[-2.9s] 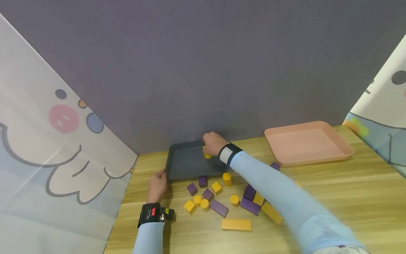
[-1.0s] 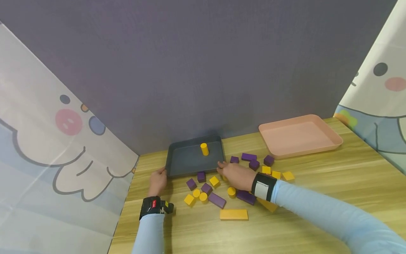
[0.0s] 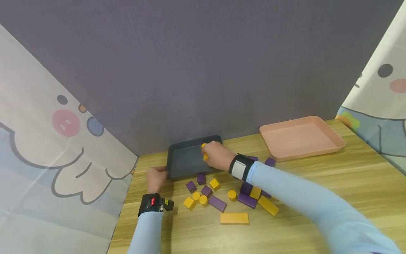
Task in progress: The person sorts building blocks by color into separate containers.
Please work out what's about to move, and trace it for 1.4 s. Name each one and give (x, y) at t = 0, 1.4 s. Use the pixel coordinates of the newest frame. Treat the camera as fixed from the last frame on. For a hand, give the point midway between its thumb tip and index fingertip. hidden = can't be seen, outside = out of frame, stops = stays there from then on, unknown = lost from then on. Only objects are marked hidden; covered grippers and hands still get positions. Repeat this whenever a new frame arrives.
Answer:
right hand: (203, 159) (192, 155)

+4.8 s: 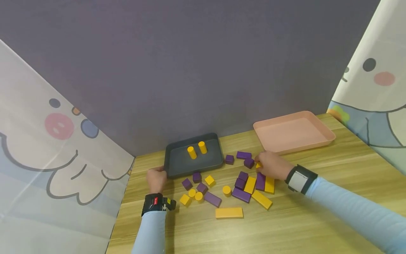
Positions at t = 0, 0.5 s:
yellow cube block: (259, 165) (239, 153)
right hand: (257, 169) (239, 155)

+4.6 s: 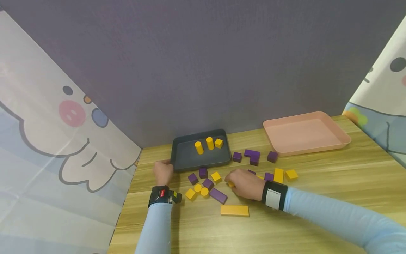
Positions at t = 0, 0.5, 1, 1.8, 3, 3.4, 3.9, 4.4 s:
short yellow cylinder block: (231, 185) (225, 179) (210, 159) (210, 150) (214, 150) stops
right hand: (229, 189) (222, 184) (207, 162) (208, 152) (213, 151) (231, 147) (262, 166) (288, 181)

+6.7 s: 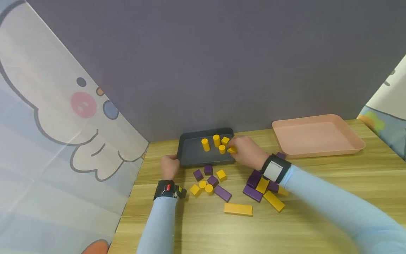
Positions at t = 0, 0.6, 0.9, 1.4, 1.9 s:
yellow cube block: (232, 150) (213, 152) stops
right hand: (229, 153) (212, 155) stops

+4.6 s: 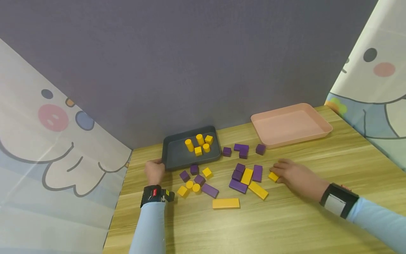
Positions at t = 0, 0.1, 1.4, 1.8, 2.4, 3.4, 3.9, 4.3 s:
long flat yellow block: (275, 176) (275, 175) (207, 148) (201, 154) (201, 154) (204, 159) (208, 159) (208, 159)
right hand: (277, 179) (277, 179) (208, 152) (204, 157) (203, 159) (206, 159) (225, 156) (254, 185)

